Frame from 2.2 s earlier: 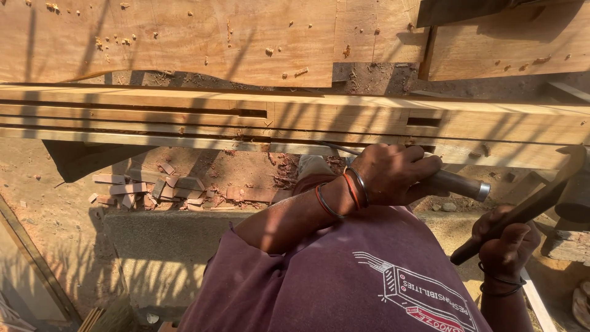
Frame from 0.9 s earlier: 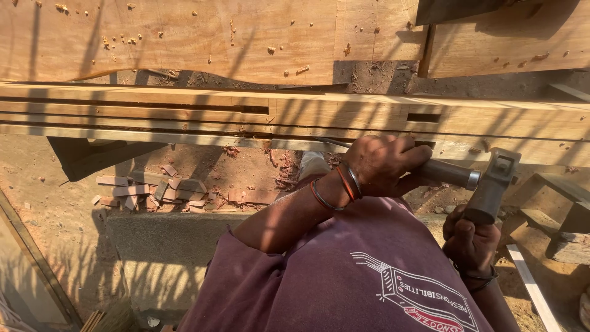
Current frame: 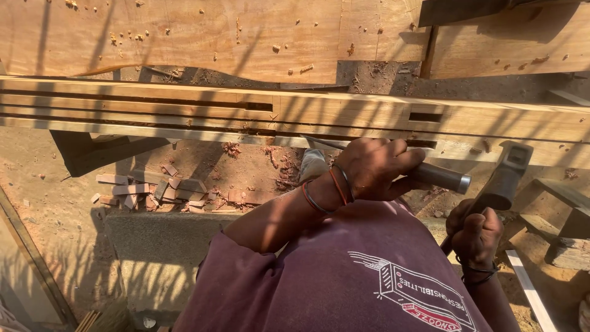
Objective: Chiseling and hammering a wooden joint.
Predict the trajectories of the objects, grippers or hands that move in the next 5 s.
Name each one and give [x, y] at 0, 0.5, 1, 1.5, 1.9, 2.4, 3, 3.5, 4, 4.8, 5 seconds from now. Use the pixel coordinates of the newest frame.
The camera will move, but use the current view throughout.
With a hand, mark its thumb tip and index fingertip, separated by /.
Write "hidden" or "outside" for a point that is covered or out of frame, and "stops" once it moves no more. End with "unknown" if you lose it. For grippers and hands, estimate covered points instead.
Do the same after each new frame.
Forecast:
narrow chisel with wooden handle: [422, 172] [432, 176] [430, 166] [436, 172] [428, 168] [420, 166] [393, 150] [453, 189] [444, 182] [439, 172] [435, 171]
steel-headed hammer: [496, 189] [544, 203] [524, 194] [530, 185] [506, 199] [491, 191] [501, 184] [552, 197] [561, 208] [501, 196] [489, 193]
left hand: [418, 183]/[421, 153] [428, 190]/[428, 160] [429, 184]/[424, 150] [432, 186]/[430, 153] [424, 184]/[424, 149] [418, 185]/[416, 146] [384, 162]/[387, 134] [455, 202]/[454, 174] [444, 199]/[445, 168] [439, 189]/[439, 158] [437, 187]/[435, 155]
right hand: [479, 220]/[461, 214] [511, 234]/[483, 225] [492, 229]/[469, 222] [505, 225]/[480, 215] [484, 230]/[466, 218] [475, 223]/[456, 220] [481, 220]/[460, 211] [521, 229]/[493, 219] [527, 240]/[495, 225] [483, 228]/[461, 224] [471, 227]/[456, 224]

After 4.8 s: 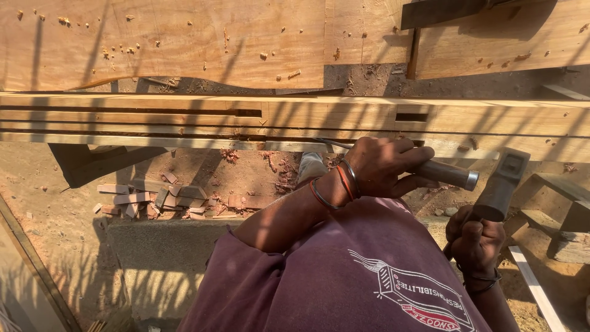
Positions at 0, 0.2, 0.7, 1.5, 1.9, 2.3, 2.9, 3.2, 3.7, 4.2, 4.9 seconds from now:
narrow chisel with wooden handle: [431, 170] [428, 168] [426, 163] [426, 169] [424, 166] [415, 164] [422, 170] [419, 168] [418, 166] [384, 150] [423, 167]
steel-headed hammer: [496, 192] [484, 189] [499, 189] [519, 189] [478, 193] [474, 181] [520, 190] [476, 194] [506, 195] [449, 181] [525, 184]
left hand: [432, 187]/[431, 155] [430, 184]/[428, 152] [427, 181]/[424, 150] [424, 185]/[426, 154] [425, 186]/[423, 149] [418, 181]/[416, 147] [419, 184]/[422, 153] [421, 188]/[422, 151] [419, 185]/[420, 148] [382, 166]/[383, 134] [424, 183]/[426, 151]
right hand: [478, 225]/[457, 221] [466, 225]/[452, 221] [474, 224]/[454, 216] [492, 225]/[466, 215] [462, 227]/[452, 216] [466, 219]/[449, 209] [490, 225]/[470, 213] [459, 228]/[447, 218] [469, 228]/[452, 215] [442, 217]/[429, 207] [498, 220]/[478, 211]

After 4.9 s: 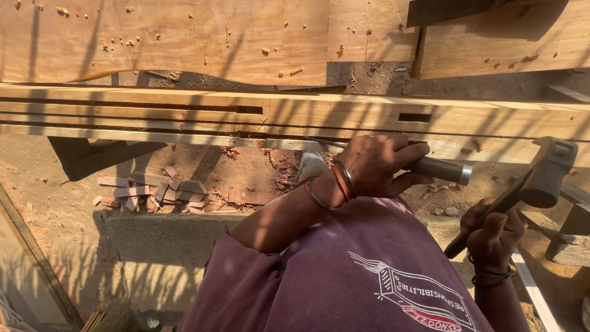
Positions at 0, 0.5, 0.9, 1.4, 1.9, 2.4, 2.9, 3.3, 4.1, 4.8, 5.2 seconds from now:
narrow chisel with wooden handle: [424, 166] [406, 161] [403, 164] [369, 149] [400, 158] [397, 167] [394, 163] [395, 168] [391, 165] [366, 150] [403, 171]
steel-headed hammer: [527, 184] [458, 188] [471, 181] [501, 174] [528, 184] [506, 186] [472, 185] [508, 179] [451, 182] [451, 176] [497, 176]
left hand: [425, 182]/[427, 150] [406, 177]/[405, 134] [404, 184]/[404, 147] [372, 162]/[367, 134] [400, 176]/[397, 140] [398, 181]/[397, 149] [395, 181]/[393, 139] [399, 188]/[397, 151] [397, 183]/[392, 150] [363, 162]/[362, 131] [403, 186]/[401, 151]
right hand: [499, 221]/[479, 211] [456, 226]/[445, 213] [457, 216]/[442, 210] [474, 212]/[455, 200] [498, 220]/[474, 215] [475, 219]/[462, 204] [454, 215]/[441, 207] [482, 210]/[466, 198] [439, 209]/[433, 201] [444, 209]/[431, 204] [474, 211]/[457, 199]

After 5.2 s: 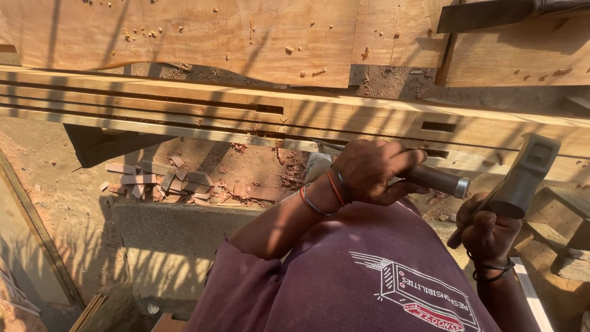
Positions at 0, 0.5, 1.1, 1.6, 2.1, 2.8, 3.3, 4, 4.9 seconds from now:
narrow chisel with wooden handle: [419, 175] [418, 171] [419, 171] [415, 166] [413, 164] [427, 176] [419, 171] [413, 174] [400, 164]
steel-headed hammer: [516, 186] [475, 191] [529, 198] [473, 187] [500, 184] [514, 183] [546, 190] [541, 207] [457, 179]
left hand: [419, 191]/[419, 155] [417, 190]/[418, 153] [416, 191]/[421, 148] [416, 184]/[418, 145] [405, 177]/[411, 143] [423, 185]/[431, 152] [418, 187]/[419, 146] [421, 192]/[417, 153] [402, 175]/[401, 148]
right hand: [490, 220]/[471, 207] [464, 224]/[454, 210] [491, 228]/[476, 213] [464, 223]/[454, 217] [477, 219]/[455, 210] [494, 216]/[475, 210] [512, 225]/[487, 209] [494, 234]/[475, 218] [456, 217]/[444, 202]

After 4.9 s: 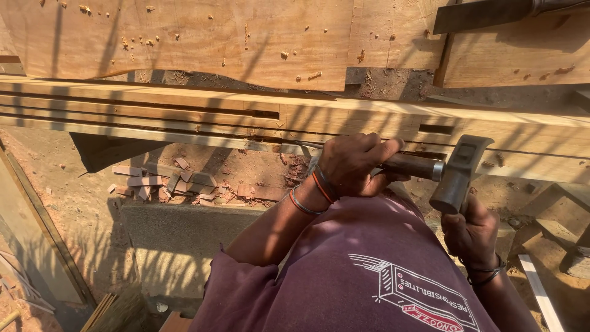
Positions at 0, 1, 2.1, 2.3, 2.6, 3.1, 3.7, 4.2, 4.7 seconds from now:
narrow chisel with wooden handle: [398, 163] [401, 172] [407, 170] [405, 171] [399, 167] [402, 168] [400, 164] [418, 185] [406, 177]
steel-headed hammer: [459, 177] [467, 186] [512, 191] [481, 185] [460, 182] [506, 188] [500, 182] [497, 180] [467, 186]
left hand: [401, 174]/[399, 147] [403, 184]/[400, 151] [408, 187]/[407, 149] [407, 186]/[406, 151] [403, 177]/[400, 150] [404, 183]/[403, 149] [397, 175]/[398, 146] [412, 201]/[422, 166] [410, 197]/[412, 159]
right hand: [457, 216]/[445, 200] [460, 225]/[450, 199] [477, 225]/[459, 216] [467, 225]/[454, 216] [454, 223]/[445, 212] [470, 221]/[453, 215] [464, 215]/[447, 210] [478, 215]/[458, 207] [458, 224]/[447, 205]

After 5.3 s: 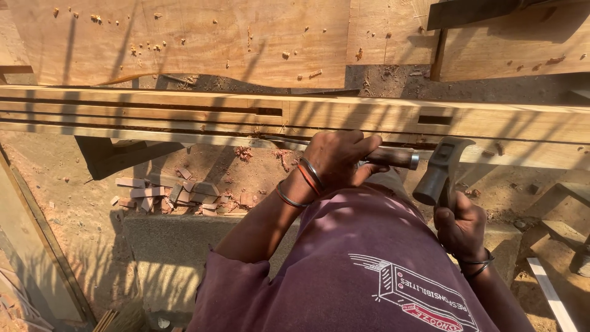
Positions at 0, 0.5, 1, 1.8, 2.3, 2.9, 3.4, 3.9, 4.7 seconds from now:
narrow chisel with wooden handle: [380, 155] [417, 171] [415, 169] [410, 168] [402, 164] [414, 166] [406, 161] [413, 165] [405, 163]
steel-headed hammer: [441, 173] [517, 180] [470, 192] [468, 182] [507, 184] [470, 186] [504, 192] [500, 196] [464, 183]
left hand: [379, 164]/[379, 148] [420, 191]/[420, 156] [419, 188]/[416, 159] [413, 187]/[409, 157] [404, 177]/[397, 154] [417, 188]/[412, 157] [409, 179]/[406, 150] [417, 186]/[412, 154] [410, 183]/[407, 153]
right hand: [444, 210]/[438, 208] [499, 222]/[479, 209] [459, 225]/[449, 216] [460, 221]/[445, 218] [479, 224]/[459, 210] [457, 221]/[446, 216] [472, 227]/[454, 212] [473, 231]/[456, 216] [450, 218]/[441, 205]

